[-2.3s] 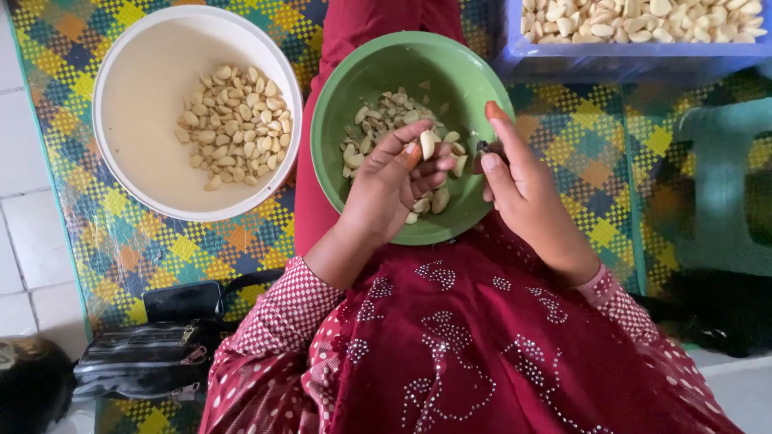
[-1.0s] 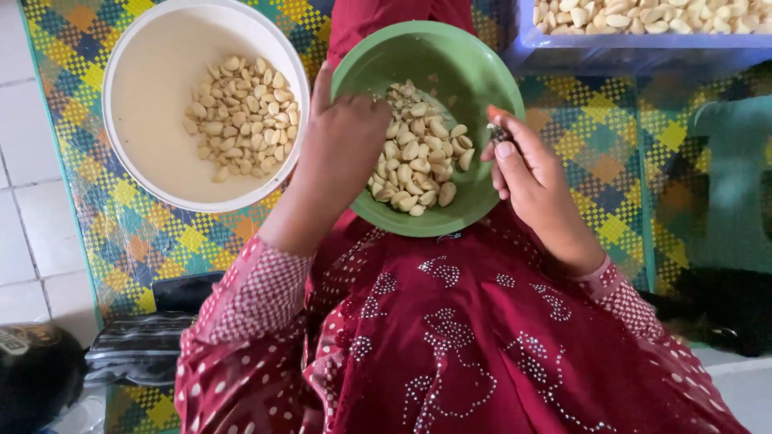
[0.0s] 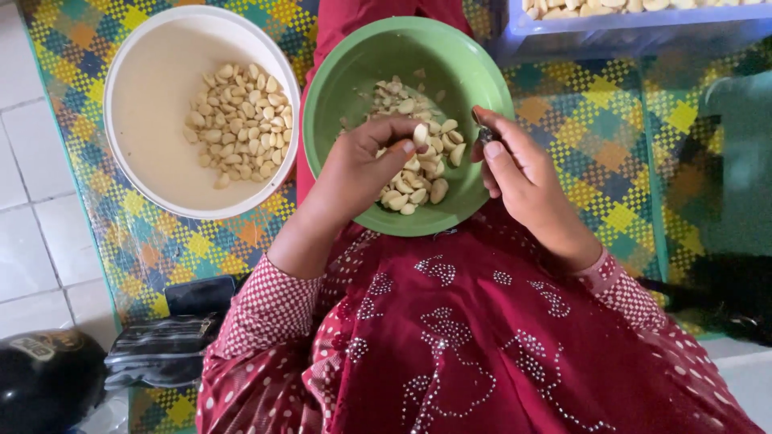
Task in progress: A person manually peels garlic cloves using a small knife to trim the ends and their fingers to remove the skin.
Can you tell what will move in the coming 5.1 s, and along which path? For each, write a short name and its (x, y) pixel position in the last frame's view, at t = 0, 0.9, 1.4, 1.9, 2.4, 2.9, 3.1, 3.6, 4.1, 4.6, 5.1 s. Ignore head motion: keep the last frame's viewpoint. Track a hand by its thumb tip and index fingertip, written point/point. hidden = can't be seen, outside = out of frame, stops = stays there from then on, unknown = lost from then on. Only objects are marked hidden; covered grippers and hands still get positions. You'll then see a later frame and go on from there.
small black-handled knife: (485, 134) (484, 131) (490, 136) (455, 167) (445, 175) (453, 157) (458, 157) (460, 158) (445, 179) (436, 182) (441, 178)
garlic clove: hidden hidden hidden (428, 145) (425, 153) (441, 177) (415, 153) (411, 153) (408, 149) (416, 155) (422, 166)
left hand: (410, 145)/(425, 126) (379, 125)/(383, 126) (421, 131)/(423, 113) (427, 154)/(426, 130) (419, 160)/(420, 145) (441, 186)/(440, 166) (414, 164)/(408, 136) (408, 161)/(406, 135) (405, 159)/(405, 128) (410, 164)/(413, 134) (423, 179)/(421, 142)
right hand: (494, 146)/(479, 114) (490, 145)/(474, 110) (497, 149)/(482, 115) (462, 180)/(451, 135) (450, 190)/(443, 147) (458, 160)/(447, 127) (468, 161)/(454, 116) (468, 166)/(458, 117) (453, 185)/(434, 137) (441, 194)/(428, 154) (446, 193)/(436, 158)

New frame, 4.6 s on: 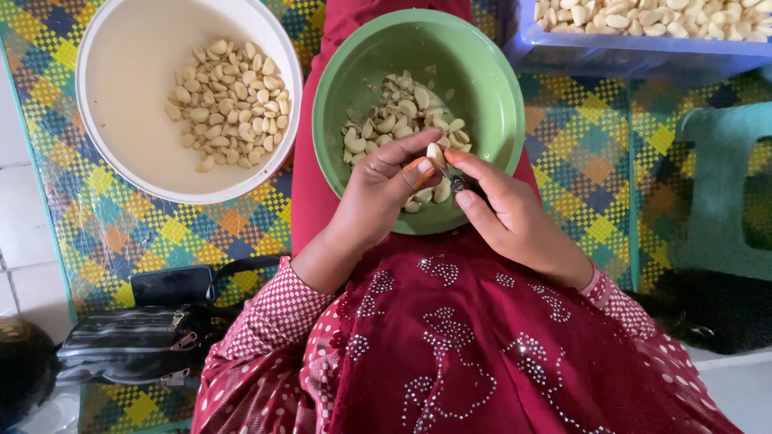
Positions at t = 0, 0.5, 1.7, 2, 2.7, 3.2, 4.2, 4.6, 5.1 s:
small black-handled knife: (457, 183) (462, 179) (479, 162) (483, 166) (462, 182) (466, 180) (459, 173) (461, 176) (459, 183)
garlic clove: (435, 154) (442, 166) (446, 155) (437, 149) (443, 157) (447, 169) (439, 165) stops
left hand: (430, 163)/(433, 132) (442, 179)/(443, 141) (444, 172)/(443, 126) (431, 164)/(435, 128) (443, 173)/(444, 143) (442, 181)/(448, 153) (433, 174)/(445, 152) (433, 180)/(434, 157) (430, 180)/(428, 161)
right hand: (461, 195)/(451, 153) (466, 194)/(459, 159) (489, 173)/(469, 138) (489, 172)/(473, 139) (467, 194)/(458, 154) (471, 188)/(463, 156) (460, 176)/(455, 154) (471, 183)/(457, 159) (466, 189)/(453, 160)

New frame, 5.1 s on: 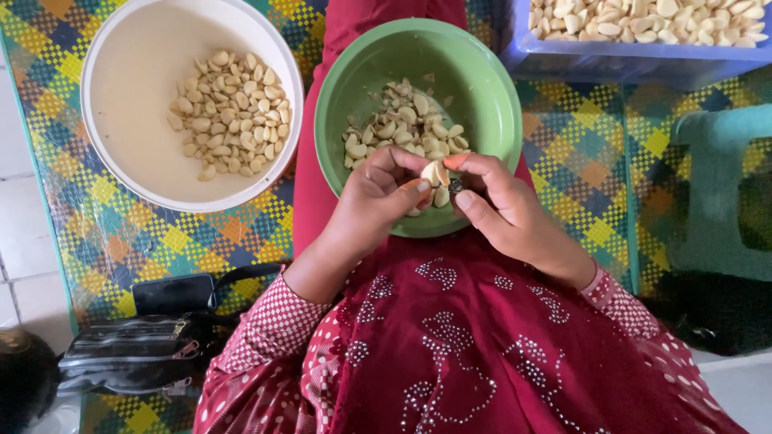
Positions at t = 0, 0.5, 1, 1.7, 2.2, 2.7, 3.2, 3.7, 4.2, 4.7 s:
small black-handled knife: (456, 186) (456, 187) (463, 163) (531, 123) (530, 125) (532, 135) (543, 150) (464, 174) (469, 161) (471, 166)
garlic clove: (434, 174) (436, 182) (372, 175) hidden hidden hidden hidden hidden hidden hidden
garlic clove: hidden hidden hidden hidden (417, 134) (441, 142) (440, 147) (428, 141) stops
left hand: (428, 184)/(426, 165) (423, 187)/(428, 174) (371, 187)/(369, 163) (386, 162)/(397, 156) (399, 139)/(410, 122) (443, 156)/(436, 123) (441, 160)/(439, 135) (424, 147)/(430, 125) (429, 151)/(436, 135) (425, 152)/(426, 134)
right hand: (463, 192)/(450, 164) (459, 196)/(447, 167) (465, 178)/(452, 131) (513, 130)/(556, 82) (512, 134)/(548, 96) (515, 144)/(549, 103) (525, 151)/(537, 100) (464, 186)/(456, 149) (474, 175)/(466, 134) (471, 178)/(465, 136)

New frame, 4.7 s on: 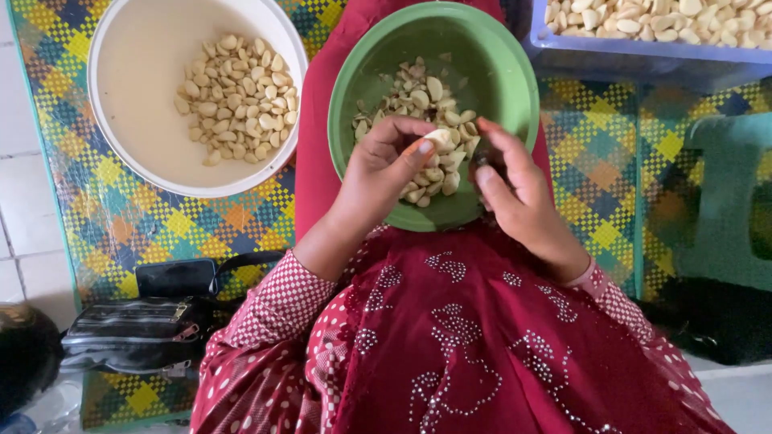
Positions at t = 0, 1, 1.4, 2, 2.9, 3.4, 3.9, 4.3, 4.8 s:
small black-handled knife: (480, 160) (492, 140) (492, 142) (502, 157) (537, 131) (539, 133) (532, 137) (495, 168) (475, 177)
garlic clove: hidden hidden hidden (455, 153) (357, 125) hidden hidden hidden hidden
left hand: (434, 144)/(436, 126) (396, 160)/(401, 162) (414, 168)/(424, 153) (445, 156)/(455, 142) (336, 139)/(343, 107) (402, 158)/(416, 166) (447, 152)/(453, 130) (440, 149)/(441, 133) (453, 160)/(452, 132)
right hand: (480, 173)/(476, 129) (498, 152)/(496, 110) (499, 152)/(495, 111) (482, 175)/(495, 128) (521, 143)/(523, 105) (526, 144)/(528, 111) (522, 147)/(521, 111) (499, 180)/(488, 131) (477, 190)/(473, 147)

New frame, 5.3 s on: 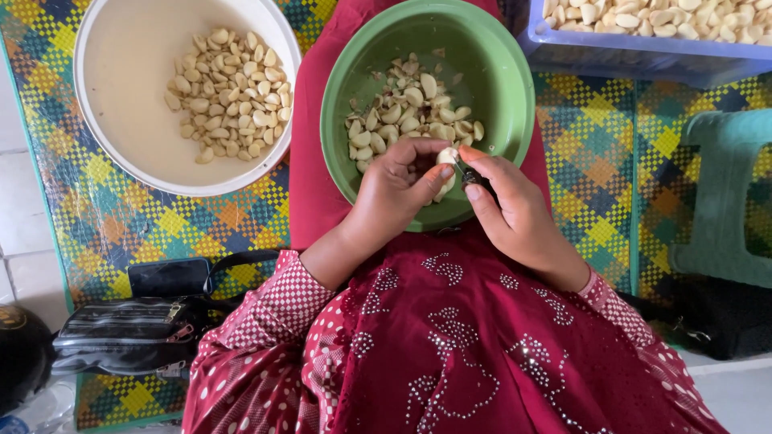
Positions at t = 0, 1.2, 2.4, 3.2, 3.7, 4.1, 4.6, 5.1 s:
small black-handled knife: (468, 174) (469, 181) (474, 185) (478, 193) (474, 193) (478, 170) (486, 162) (464, 178)
garlic clove: (448, 157) (443, 151) (447, 163) (452, 171) (455, 178) (455, 169) (439, 156) (442, 152)
left hand: (449, 167)/(447, 144) (439, 157)/(442, 137) (446, 165)/(448, 149) (450, 171)/(457, 156) (449, 175)/(459, 164) (446, 172)/(453, 152) (433, 160)/(443, 140) (440, 163)/(441, 135)
right hand: (471, 187)/(466, 153) (471, 193)/(465, 153) (474, 198)/(465, 161) (482, 205)/(468, 172) (478, 207)/(472, 174) (484, 183)/(472, 157) (492, 175)/(484, 144) (467, 187)/(460, 149)

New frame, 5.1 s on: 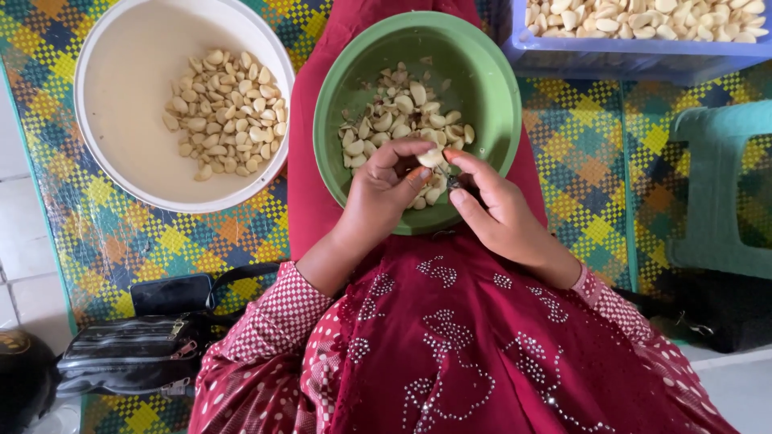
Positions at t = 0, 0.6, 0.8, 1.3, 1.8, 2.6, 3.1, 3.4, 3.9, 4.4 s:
green plastic bowl: (417, 123) (417, 123) (417, 123) (417, 123) (417, 123) (417, 123) (447, 123) (438, 120) (426, 117) (420, 118)
small black-handled knife: (454, 182) (453, 184) (453, 186) (460, 170) (471, 152) (488, 153) (554, 148) (521, 151) (507, 138) (493, 120)
garlic clove: (431, 158) (432, 161) (433, 164) (434, 162) (435, 176) hidden hidden hidden hidden hidden
left hand: (429, 169)/(428, 142) (425, 165)/(431, 139) (428, 168)/(433, 142) (430, 168)/(431, 135) (427, 180)/(436, 140) (337, 154)/(318, 88) (353, 141)/(348, 91) (364, 146)/(388, 119) (396, 159)/(399, 169) (395, 158)/(397, 167)
right hand: (456, 190)/(448, 155) (457, 196)/(449, 160) (456, 197)/(448, 162) (464, 181)/(454, 145) (480, 156)/(466, 117) (475, 159)/(465, 146) (540, 147)/(536, 120) (517, 143)/(514, 130) (504, 130)/(501, 118) (496, 118)/(494, 90)

